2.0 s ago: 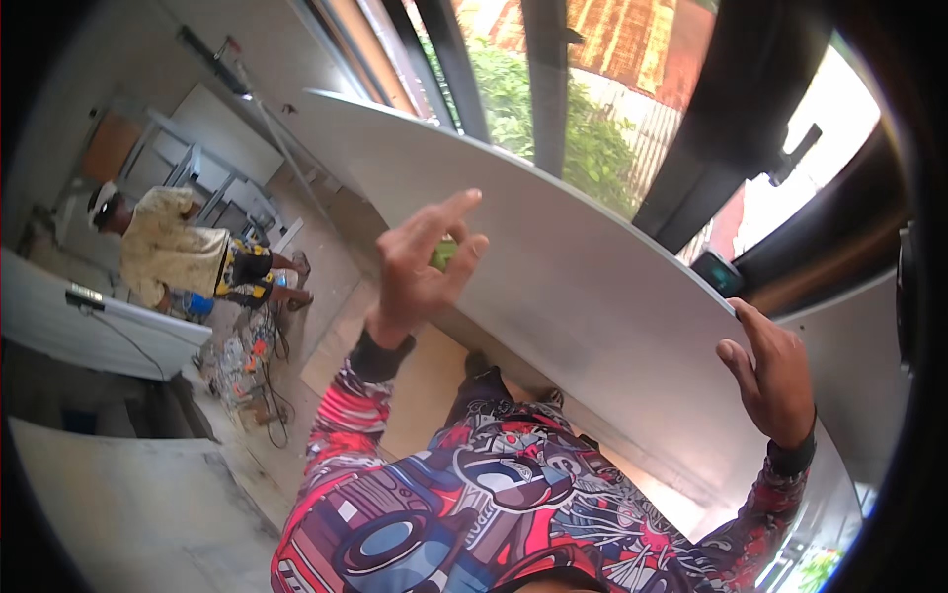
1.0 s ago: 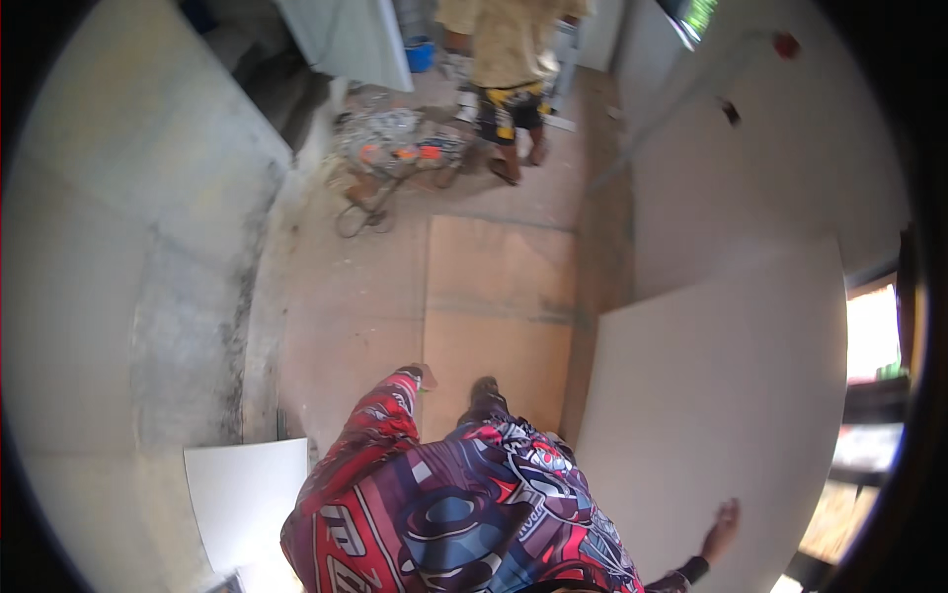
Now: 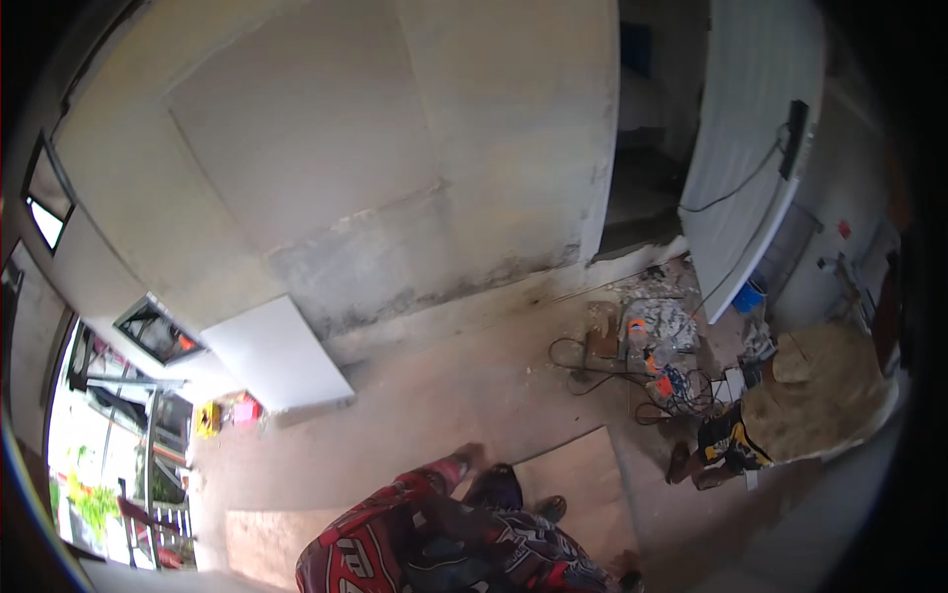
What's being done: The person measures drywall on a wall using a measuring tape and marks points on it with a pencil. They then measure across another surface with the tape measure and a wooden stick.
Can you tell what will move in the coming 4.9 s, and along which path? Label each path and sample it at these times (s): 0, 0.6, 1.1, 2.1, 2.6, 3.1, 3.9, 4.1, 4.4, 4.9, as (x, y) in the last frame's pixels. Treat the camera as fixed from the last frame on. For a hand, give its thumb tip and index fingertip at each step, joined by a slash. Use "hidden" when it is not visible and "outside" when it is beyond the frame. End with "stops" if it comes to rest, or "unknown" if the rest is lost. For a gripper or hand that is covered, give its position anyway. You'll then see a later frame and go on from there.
green tape measure with yellow blade: hidden (516, 430) (524, 351) (404, 218) (355, 214) (441, 248) (492, 196) (498, 196) stops
left hand: (488, 464)/(475, 457) (522, 440)/(514, 429) (530, 357)/(526, 340) (368, 262)/(368, 264) (277, 331)/(280, 337) (390, 307)/(395, 309) (400, 246)/(406, 243) (406, 243)/(409, 241) (408, 237)/(413, 235) (412, 249)/(417, 249)
right hand: (620, 548)/(614, 547) (620, 477)/(614, 475) (530, 359)/(523, 357) (620, 196)/(619, 196) (676, 172)/(672, 171) (629, 183)/(632, 180) (628, 151)/(625, 153) stops

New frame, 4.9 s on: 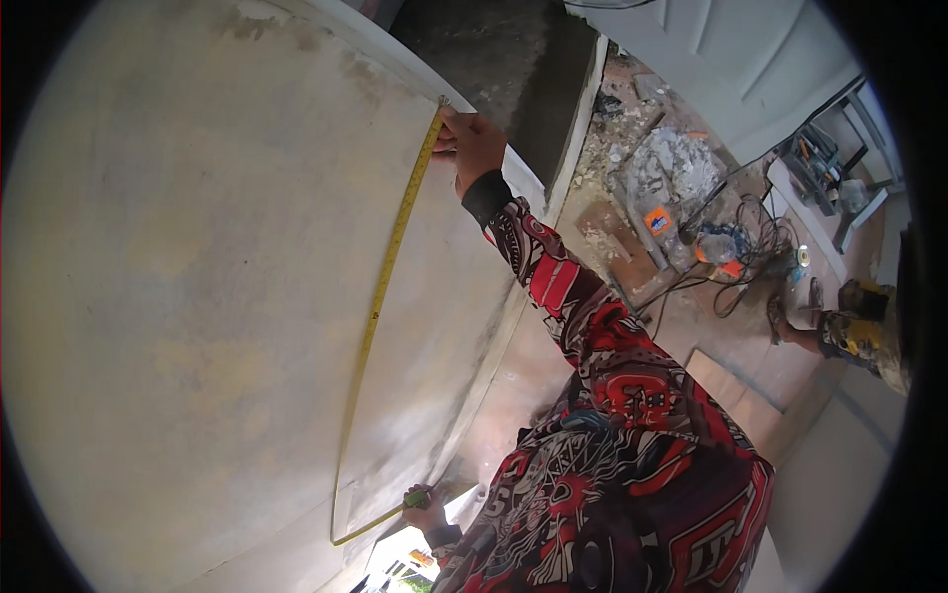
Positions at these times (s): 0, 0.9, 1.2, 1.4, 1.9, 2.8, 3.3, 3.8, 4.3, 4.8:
green tape measure with yellow blade: (416, 498) (385, 512) (380, 540) (374, 533) (347, 547) (346, 534) (343, 525) stops
left hand: (405, 496)/(407, 494) (380, 512)/(380, 506) (374, 531)/(357, 544) (368, 531)/(341, 539) (343, 529)/(352, 528) (348, 529)/(344, 538) (353, 530)/(342, 541) (354, 525)/(343, 531) (325, 523)/(333, 520) (327, 520)/(335, 516)
right hand: (447, 110)/(446, 125) (487, 95)/(481, 76) (495, 87)/(487, 68) (496, 80)/(486, 66) (459, 117)/(461, 116) (434, 104)/(434, 121) (437, 104)/(437, 121) (438, 106)/(442, 125) stops

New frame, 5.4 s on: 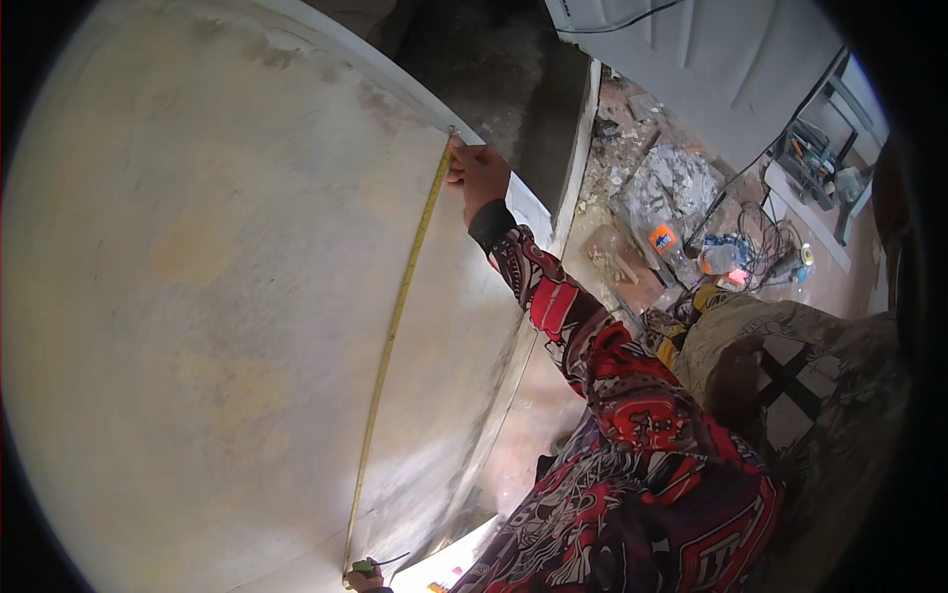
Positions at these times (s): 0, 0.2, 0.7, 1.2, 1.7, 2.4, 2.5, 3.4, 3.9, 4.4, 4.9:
left hand: (345, 562)/(354, 556) (345, 564)/(355, 558) (344, 574)/(360, 561) (347, 572)/(363, 560) (347, 570)/(362, 560) (342, 574)/(358, 566) (345, 572)/(357, 564) (352, 570)/(335, 566) (347, 565)/(335, 565) (351, 571)/(336, 564) (357, 588)/(338, 574)
right hand: (455, 139)/(458, 155) (457, 138)/(461, 154) (460, 137)/(469, 153) (462, 136)/(471, 153) (464, 135)/(473, 151) (459, 138)/(465, 139) (464, 141)/(465, 140) (353, 373)/(359, 347) (346, 552)/(340, 557) (334, 553)/(331, 560) (331, 558)/(333, 559)

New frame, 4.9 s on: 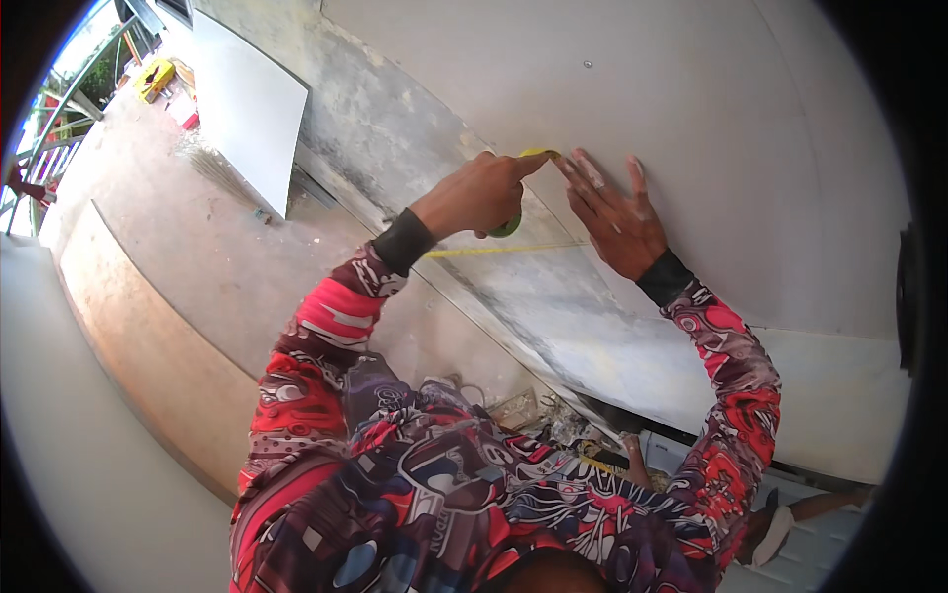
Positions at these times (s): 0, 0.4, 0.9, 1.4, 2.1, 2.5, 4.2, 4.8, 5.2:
green tape measure with yellow blade: (505, 224) (445, 112) (455, 91) (453, 112) (474, 137) (489, 142) (498, 121) (486, 109) (460, 115)
left hand: (507, 197)/(538, 160) (464, 113)/(455, 103) (472, 94)/(453, 84) (472, 114)/(451, 96) (484, 142)/(468, 129) (497, 145)/(483, 130) (222, 415)/(180, 399) (400, 456)/(402, 455) (430, 458)/(432, 455)
right hand: (597, 211)/(580, 192) (600, 207)/(582, 191) (590, 210)/(589, 212) (583, 226)/(567, 215) (560, 266)/(538, 198) (559, 215)/(551, 191) (547, 191)/(538, 166) (580, 160)/(553, 133) (522, 129)/(501, 107)

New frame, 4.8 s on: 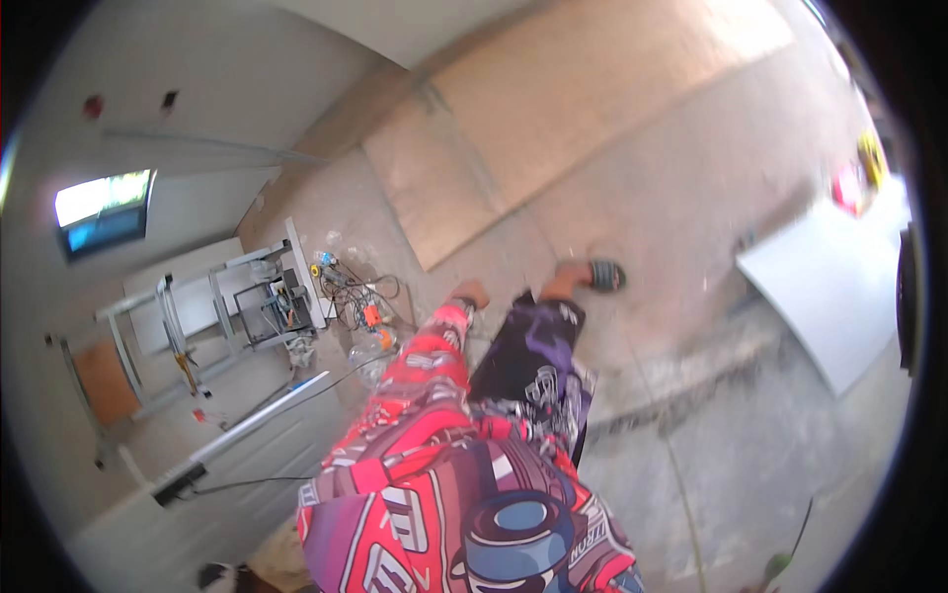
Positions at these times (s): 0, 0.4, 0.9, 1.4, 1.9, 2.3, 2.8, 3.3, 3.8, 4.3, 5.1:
green tape measure with yellow blade: (776, 566) (786, 553) (798, 535) (809, 516) (791, 546) (799, 542) (792, 543) (785, 543) (779, 543) (773, 534) (770, 515)
left hand: (499, 292)/(495, 289) (478, 320)/(478, 319) (338, 284)/(338, 282) (349, 251)/(348, 244) (328, 231)/(324, 223) (342, 257)/(332, 249) (273, 240)/(263, 233) (452, 300)/(450, 296) (517, 297)/(514, 288) (752, 462)/(780, 464) (760, 519)/(764, 520)
right hand: outside (751, 579)/(769, 569) (781, 555)/(805, 530) (781, 552)/(802, 533) (745, 581)/(756, 580) (761, 579)/(788, 554) (766, 564)/(791, 548) (769, 562)/(791, 549) (749, 565)/(769, 552) (754, 549)/(755, 550) (737, 512)/(748, 513)

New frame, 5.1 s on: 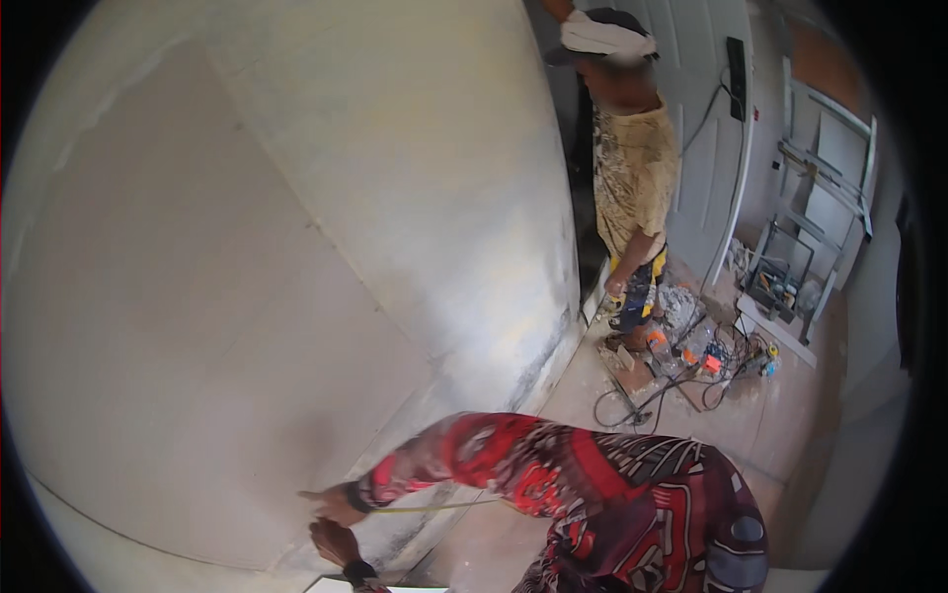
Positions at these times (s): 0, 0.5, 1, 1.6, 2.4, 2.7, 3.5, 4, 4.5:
green tape measure with yellow blade: (329, 528) (470, 583) (500, 580) (625, 579) (741, 471) (771, 427) (781, 458) (782, 450) (794, 437)
left hand: (335, 520)/(329, 520) (475, 576)/(470, 578) (514, 576)/(499, 580) (636, 572)/(623, 577) (748, 465)/(735, 476) (777, 417)/(767, 428) (786, 445)/(777, 459) (785, 438)/(776, 451) (797, 427)/(789, 437)
right hand: (361, 513)/(347, 511) (657, 441)/(643, 438) (705, 410)/(702, 408) (780, 447)/(778, 446) (815, 382)/(813, 385) (822, 348)/(818, 349) (841, 326)/(822, 324) (849, 330)/(832, 326) (852, 324)/(838, 317)

